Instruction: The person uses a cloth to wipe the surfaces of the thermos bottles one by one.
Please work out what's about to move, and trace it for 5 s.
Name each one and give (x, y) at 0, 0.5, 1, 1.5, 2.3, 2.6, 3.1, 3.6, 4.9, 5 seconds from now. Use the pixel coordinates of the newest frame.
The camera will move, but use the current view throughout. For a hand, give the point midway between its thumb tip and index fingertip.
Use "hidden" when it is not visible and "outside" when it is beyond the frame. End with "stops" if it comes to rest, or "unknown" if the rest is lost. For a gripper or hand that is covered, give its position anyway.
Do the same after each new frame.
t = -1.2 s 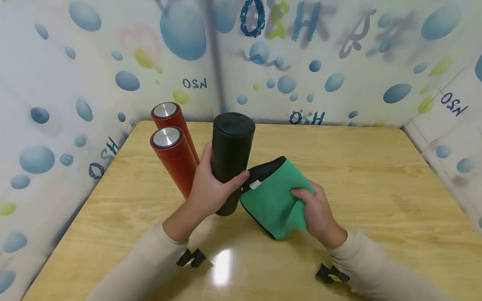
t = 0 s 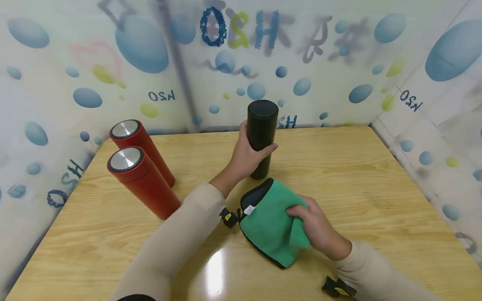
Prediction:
red thermos bottle with silver top: (147, 184) (147, 184) (147, 184) (147, 184) (147, 184) (147, 183) (156, 192) (209, 199) (235, 196) (235, 196)
green cloth with black backing: (273, 222) (272, 222) (270, 224) (268, 224) (247, 220) (255, 215) (260, 209) (258, 209) (264, 213) (264, 213)
left hand: (261, 130) (264, 130) (242, 130) (202, 184) (121, 164) (130, 161) (142, 168) (203, 179) (233, 178) (233, 179)
right hand: (279, 211) (277, 209) (276, 211) (276, 211) (254, 204) (261, 199) (262, 194) (260, 198) (254, 198) (254, 200)

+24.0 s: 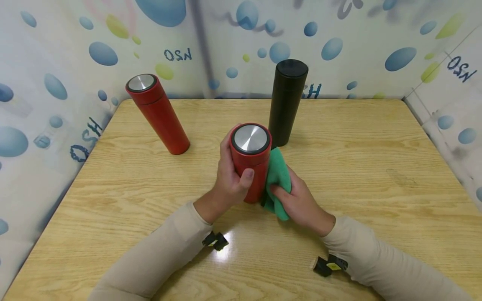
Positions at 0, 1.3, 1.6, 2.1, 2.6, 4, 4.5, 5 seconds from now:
red thermos bottle with silver top: (251, 164) (256, 169) (257, 169) (256, 170) (246, 164) (234, 160) (245, 161) (242, 158)
left hand: (242, 145) (252, 151) (259, 153) (257, 153) (246, 143) (230, 138) (244, 138) (241, 135)

